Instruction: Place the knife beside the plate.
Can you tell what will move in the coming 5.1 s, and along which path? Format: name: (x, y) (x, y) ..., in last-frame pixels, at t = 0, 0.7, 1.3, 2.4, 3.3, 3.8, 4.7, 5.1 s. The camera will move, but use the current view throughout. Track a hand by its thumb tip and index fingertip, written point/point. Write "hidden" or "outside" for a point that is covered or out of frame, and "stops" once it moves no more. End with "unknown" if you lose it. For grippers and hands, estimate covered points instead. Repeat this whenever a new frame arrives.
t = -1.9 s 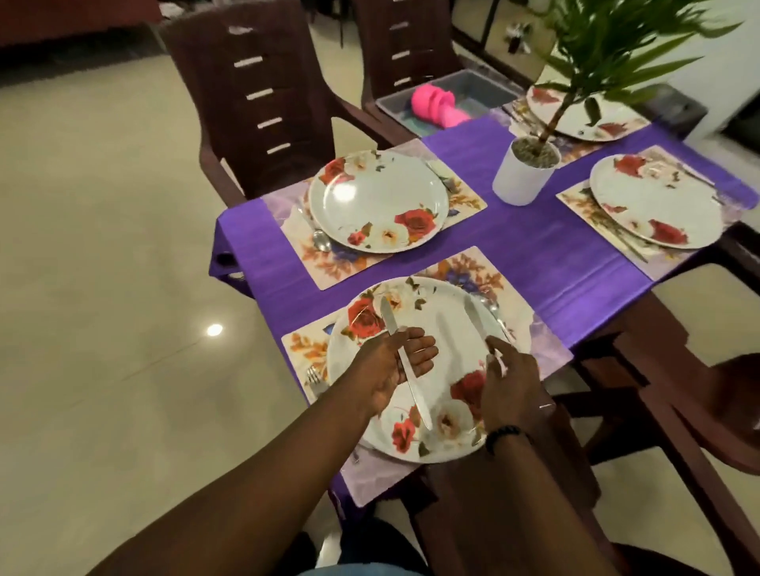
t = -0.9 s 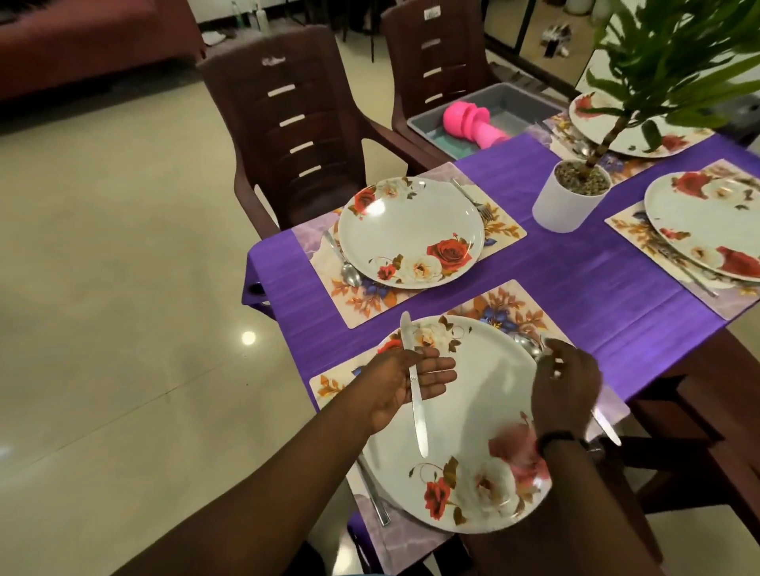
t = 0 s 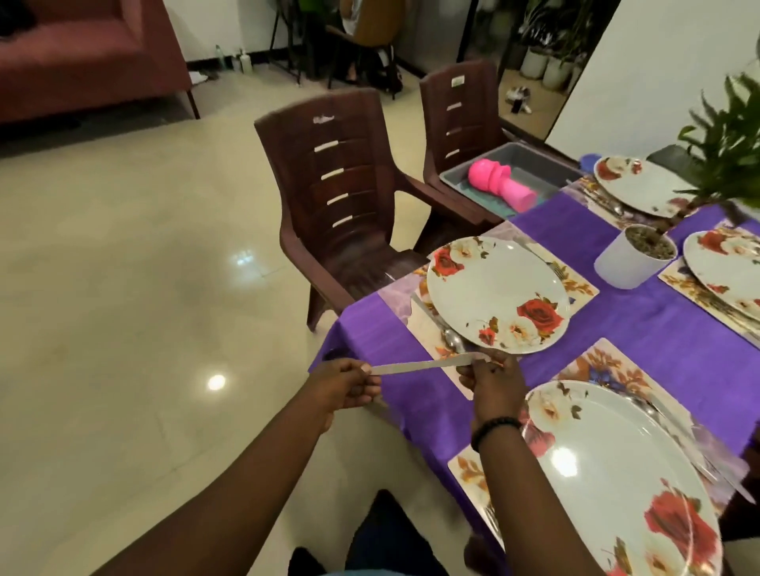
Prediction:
silver table knife: (425, 365) (421, 330) (412, 311) hidden hidden hidden hidden hidden
left hand: (370, 368)/(374, 372) (394, 298)/(394, 298) (393, 280)/(394, 285) (278, 64)/(289, 47) (353, 44)/(367, 36) (426, 21)/(442, 12) (529, 67)/(548, 67) (526, 107)/(543, 113)
right hand: (480, 357)/(483, 350) (456, 362)/(470, 360) (448, 332)/(450, 338) (304, 81)/(324, 73) (360, 54)/(375, 55) (435, 45)/(450, 45) (519, 87)/(529, 92) (510, 129)/(515, 133)

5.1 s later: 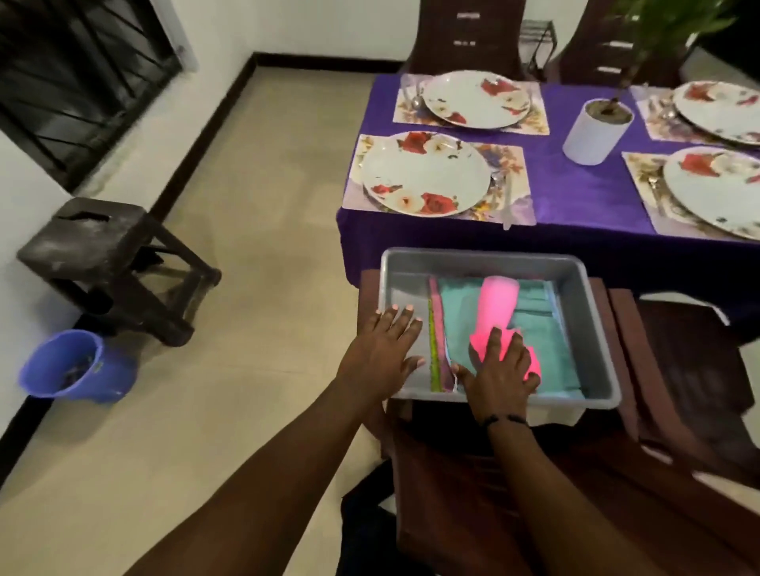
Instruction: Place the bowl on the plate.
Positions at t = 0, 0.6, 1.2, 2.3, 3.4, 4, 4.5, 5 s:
pink plastic bowl: (511, 360) (511, 360) (505, 351) (432, 259) (357, 108) (394, 81) (389, 68) (354, 45)
pink plastic bowl: hidden hidden hidden hidden hidden (467, 143) (469, 160) (469, 160)
left hand: (423, 355)/(416, 316) (450, 352)/(452, 323) (447, 353)/(444, 326) (432, 296)/(421, 246) (360, 123)/(373, 86) (394, 80)/(398, 64) (385, 58)/(394, 59) (351, 22)/(373, 45)
right hand: (455, 367)/(500, 330) (474, 373)/(506, 326) (488, 364)/(522, 344) (432, 246)/(454, 257) (345, 82)/(378, 79) (433, 142)/(472, 121) (421, 64)/(451, 70) (356, 20)/(375, 34)

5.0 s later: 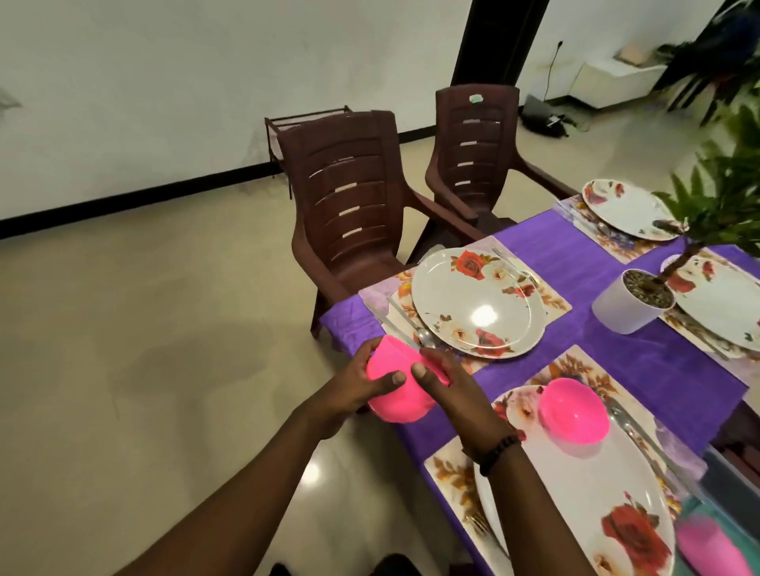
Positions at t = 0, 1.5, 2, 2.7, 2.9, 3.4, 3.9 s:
pink plastic bowl: (400, 382) (423, 253) (313, 181) (256, 85) (272, 62) (325, 46) (385, 39)
left hand: (410, 375)/(392, 340) (429, 247)/(421, 237) (313, 168)/(321, 179) (244, 63)/(261, 90) (261, 39)/(277, 67) (320, 28)/(333, 52) (383, 23)/(393, 46)
right hand: (415, 366)/(417, 344) (455, 264)/(496, 260) (302, 177)/(324, 174) (245, 70)/(274, 74) (264, 49)/(291, 53) (320, 35)/(342, 46) (381, 29)/(400, 38)

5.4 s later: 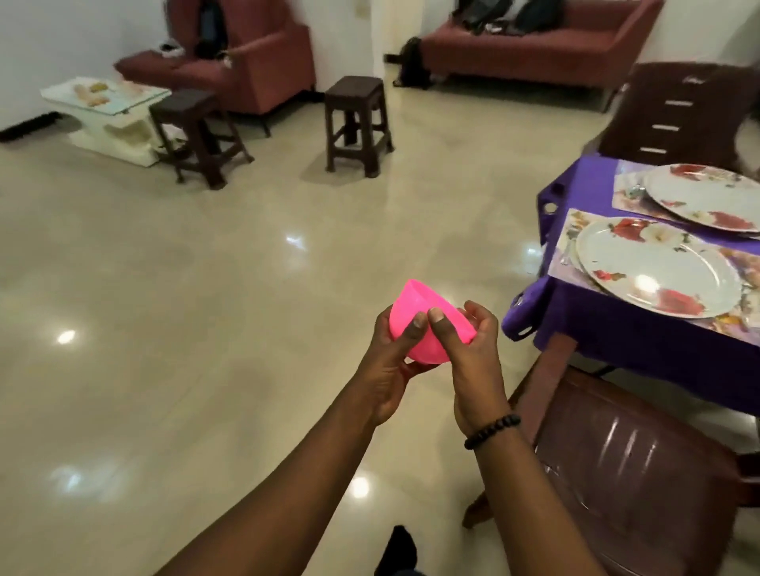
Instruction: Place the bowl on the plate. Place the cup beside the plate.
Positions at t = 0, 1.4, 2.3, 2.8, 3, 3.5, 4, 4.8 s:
pink plastic bowl: (429, 323) (623, 125) (657, 97) (671, 105) (705, 135) (706, 159) (697, 135) hidden
pink plastic bowl: hidden (692, 221) (710, 257) (710, 257) (710, 257) (710, 257) (710, 257) hidden
left hand: (432, 316)/(416, 303) (627, 120)/(625, 156) (653, 106)/(657, 149) (671, 114)/(669, 149) (678, 125)/(677, 155) (678, 127)/(673, 159) (652, 85)/(655, 106) (643, 40)/(650, 37)
right hand: (432, 307)/(463, 296) (655, 198)/(720, 210) (636, 110)/(676, 112) (651, 124)/(700, 131) (672, 156)/(730, 159) (675, 172)/(734, 183) (642, 106)/(664, 120) (666, 27)/(681, 33)

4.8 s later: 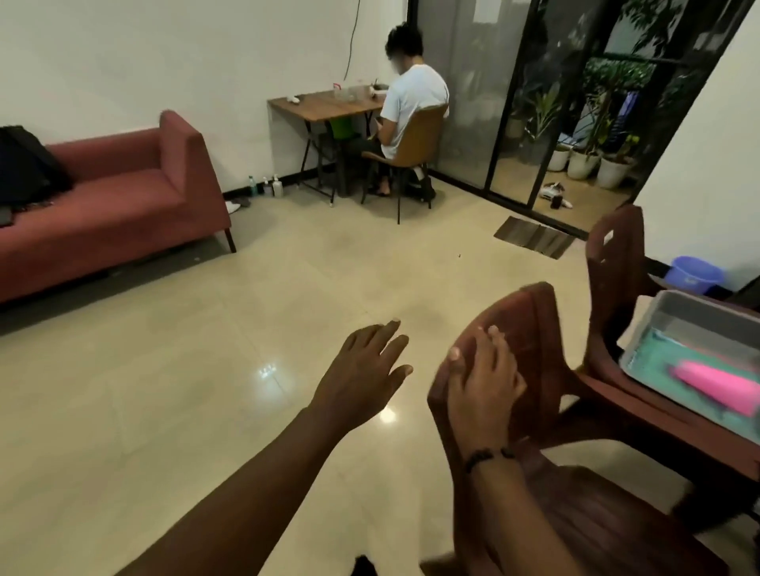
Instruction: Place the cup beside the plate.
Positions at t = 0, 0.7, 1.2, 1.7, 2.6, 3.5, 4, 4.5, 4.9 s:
stack of pink plastic cups: (718, 386) (718, 386) (718, 386) (718, 386) (724, 386) (721, 329) (691, 212) (672, 189) (718, 201)
left hand: (406, 366)/(400, 342) (450, 244)/(450, 234) (551, 212)/(559, 208) (655, 218)/(661, 218) (676, 310)/(680, 311) (704, 297)/(709, 296) (703, 175)/(718, 188) (685, 168)/(705, 165) (736, 180)/(759, 177)
right hand: (459, 349)/(476, 332) (473, 234)/(497, 233) (569, 215)/(595, 223) (664, 252)/(685, 262) (705, 351)/(702, 377) (701, 297)/(720, 317) (665, 191)/(690, 195) (699, 149)/(714, 171) (753, 170)/outside

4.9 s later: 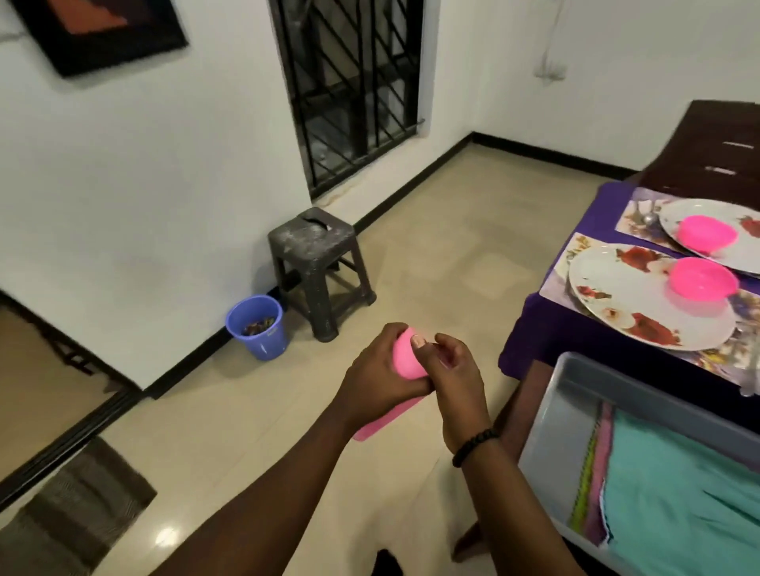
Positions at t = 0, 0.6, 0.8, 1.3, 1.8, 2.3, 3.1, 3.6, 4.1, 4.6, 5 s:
stack of pink plastic cups: (397, 382) (512, 291) (517, 269) (571, 235) (628, 209) (634, 203) (616, 199) (601, 176) (601, 169) (618, 162) (635, 142)
pink plastic cup: hidden hidden (614, 239) (660, 211) outside outside stops
pink plastic cup: hidden hidden hidden hidden hidden hidden hidden hidden (668, 151) (670, 171) (672, 134)
left hand: (442, 379)/(416, 328) (554, 285)/(548, 253) (561, 254)/(557, 238) (606, 222)/(606, 203) (663, 189)/(656, 179) (666, 185)/(661, 178) (634, 195)/(641, 179) (608, 172)/(630, 161) (622, 157)/(628, 150) (642, 146)/(645, 147) (655, 113)/(654, 132)
right hand: (416, 338)/(432, 331) (550, 248)/(566, 263) (661, 201)/(651, 232) (680, 188)/(725, 201) outside (750, 262)/outside (622, 172)/(647, 185) (609, 149)/(634, 167) (665, 161)/(713, 166) (656, 174)/(707, 189) (676, 101)/(700, 113)

